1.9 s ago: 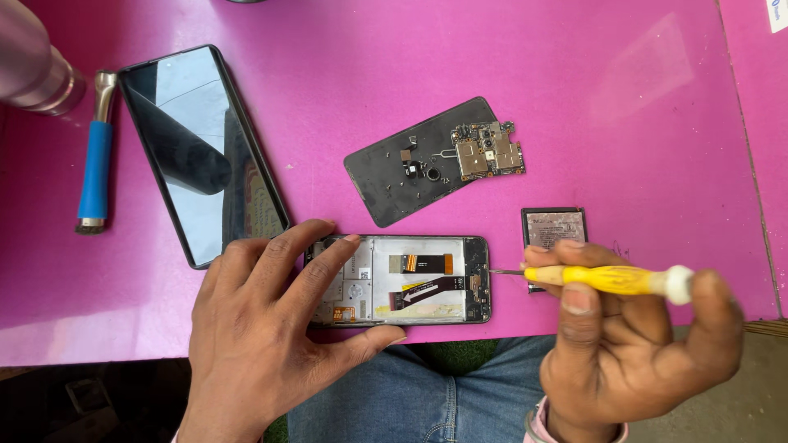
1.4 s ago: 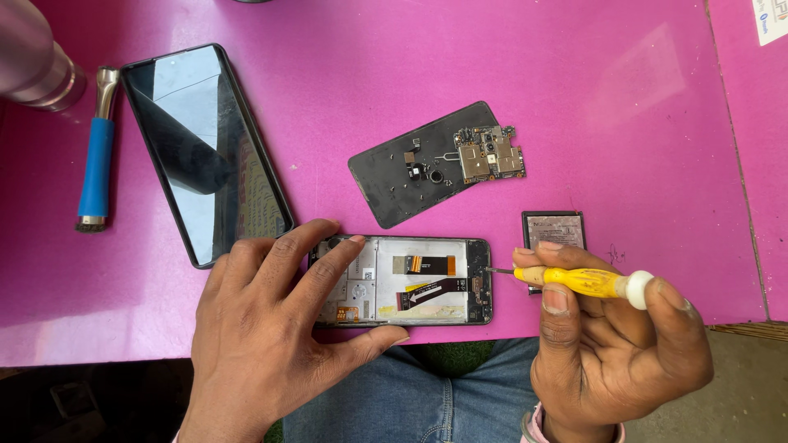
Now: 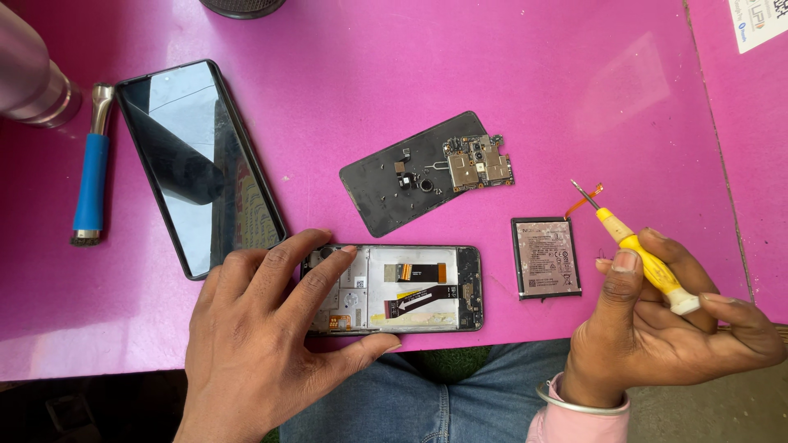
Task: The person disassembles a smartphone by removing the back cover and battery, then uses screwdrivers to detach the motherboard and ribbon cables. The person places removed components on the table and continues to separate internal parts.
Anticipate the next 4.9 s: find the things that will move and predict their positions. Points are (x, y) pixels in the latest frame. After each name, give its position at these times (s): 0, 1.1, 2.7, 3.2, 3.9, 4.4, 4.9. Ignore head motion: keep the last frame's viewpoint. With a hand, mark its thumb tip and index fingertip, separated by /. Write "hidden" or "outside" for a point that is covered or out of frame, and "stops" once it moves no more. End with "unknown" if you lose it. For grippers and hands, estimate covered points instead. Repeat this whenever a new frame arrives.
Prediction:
yellow screwdriver: (633, 245) (647, 260) hidden hidden (587, 236) stops
green screwdriver: hidden hidden hidden hidden (581, 314) (517, 374) (520, 380)
left hand: (393, 348)/(338, 256) (391, 352)/(335, 258) (395, 334)/(347, 246) (395, 334)/(348, 246) (391, 331)/(343, 243) (392, 338)/(342, 255) (392, 342)/(341, 260)
right hand: (630, 257)/(711, 288) (663, 282)/(752, 295) unknown

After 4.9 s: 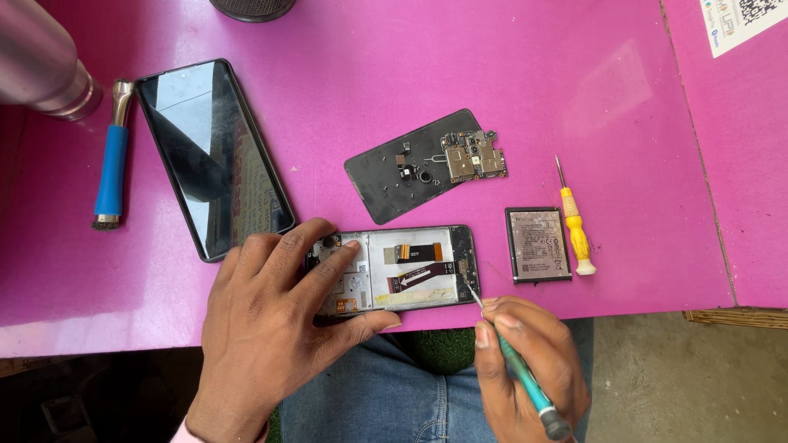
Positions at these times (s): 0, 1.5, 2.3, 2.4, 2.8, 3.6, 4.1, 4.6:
green screwdriver: (515, 361) (457, 350) (542, 244) (538, 243) (530, 237) (521, 241) stops
right hand: (476, 329)/(504, 322) (429, 336)/(427, 329) (505, 252)/(607, 239) (500, 254)/(595, 233) (497, 251)/(581, 215) (483, 257)/(560, 225) (501, 246)/(584, 212) (508, 244)/(590, 216)

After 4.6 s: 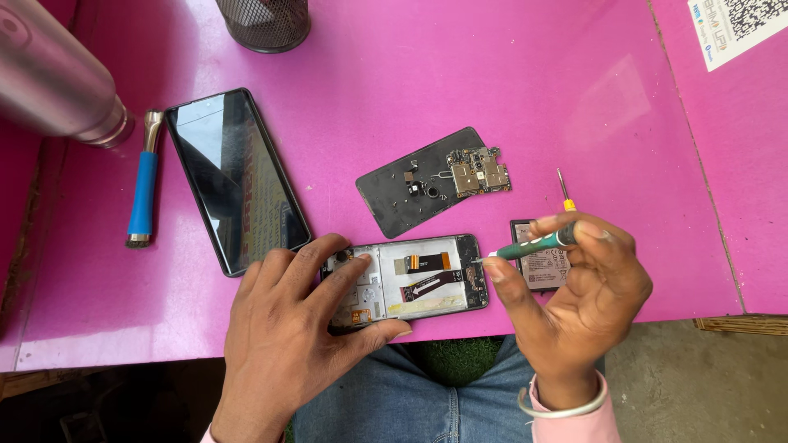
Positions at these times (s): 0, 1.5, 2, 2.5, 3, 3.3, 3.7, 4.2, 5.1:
green screwdriver: (527, 249) (525, 248) (528, 246) (526, 249) (538, 250) (540, 251) (541, 252) (542, 252) (478, 251)
left hand: (402, 333)/(354, 262) (375, 326)/(327, 225) (379, 327)/(338, 229) (384, 328)/(345, 236) (387, 326)/(351, 239) (388, 327)/(352, 241) (387, 325)/(353, 242) (387, 325)/(352, 241) (392, 321)/(360, 238)
right hand: (513, 255)/(591, 226) (505, 261)/(582, 230) (506, 260)/(590, 224) (501, 260)/(593, 224) (518, 263)/(610, 231) (518, 262)/(611, 232) (520, 264)/(612, 235) (522, 264)/(616, 235) (478, 268)/(463, 170)

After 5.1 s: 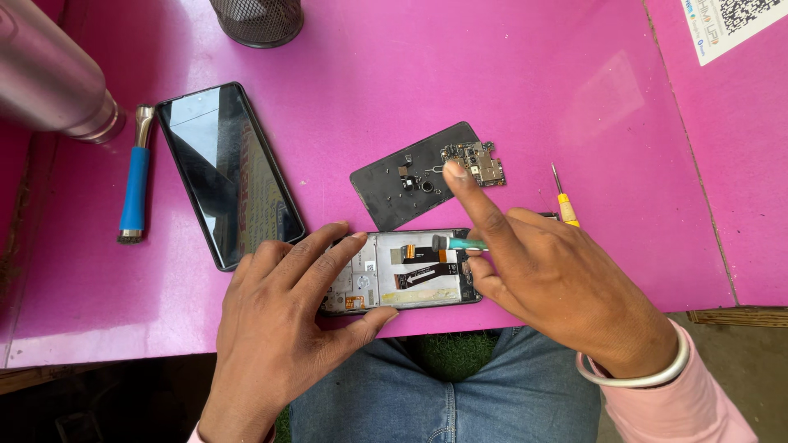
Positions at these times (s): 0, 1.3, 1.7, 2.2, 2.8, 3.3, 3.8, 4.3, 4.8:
green screwdriver: (473, 245) (456, 236) (467, 235) (552, 250) (575, 259) (537, 234) (535, 236) (532, 236) (530, 233)
left hand: (387, 316)/(355, 234) (387, 316)/(352, 243) (389, 316)/(353, 244) (389, 316)/(353, 245) stops
right hand: (473, 263)/(457, 164) (476, 259)/(433, 155) (478, 258)/(458, 174) (533, 255)/(543, 228) (528, 269)/(643, 237) (501, 253)/(611, 208) (503, 257)/(608, 206) (501, 258)/(608, 207) (493, 255)/(595, 202)

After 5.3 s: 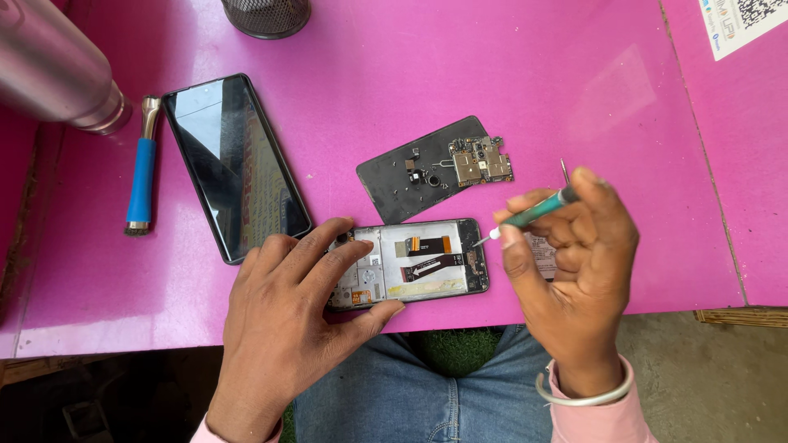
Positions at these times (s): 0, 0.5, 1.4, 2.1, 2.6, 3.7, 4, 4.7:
green screwdriver: (527, 217) (534, 218) (504, 87) (547, 76) (574, 262) (542, 295) (592, 288) (615, 274)
black ribbon cable with white arrow: (432, 265) (432, 265) (432, 265) (432, 265) (432, 265) (504, 252) (548, 245) (565, 235)
right hand: (500, 237)/(583, 176) (514, 235)/(595, 184) (489, 105)/(510, 57) (537, 91)/(548, 48) (520, 264)/(547, 261) (468, 267)/(516, 288) (517, 258)/(564, 279) (561, 246)/(596, 264)

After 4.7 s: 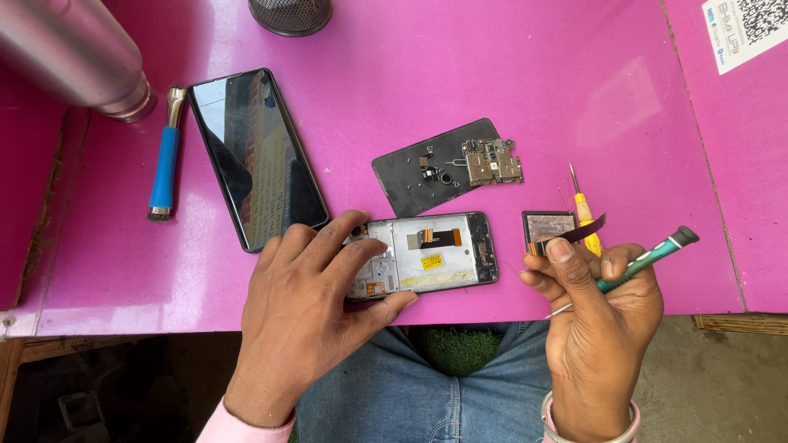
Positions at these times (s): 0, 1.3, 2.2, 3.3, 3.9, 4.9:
yellow screwdriver: (585, 214) (585, 214) (585, 214) (585, 218) (633, 224) (584, 263)
green screwdriver: (619, 276) (549, 259) (496, 234) (598, 230) stops
black ribbon cable with white arrow: (574, 235) (501, 212) stops
left hand: (406, 300)/(372, 249) (418, 313)/(379, 242) (419, 314)/(380, 245) (410, 309)/(368, 248) stops
right hand: (567, 248)/(600, 266) (489, 259)/(533, 263) (486, 248)/(510, 239) (590, 255)/(614, 243) (651, 246)/(685, 235) (553, 275)/(644, 248)

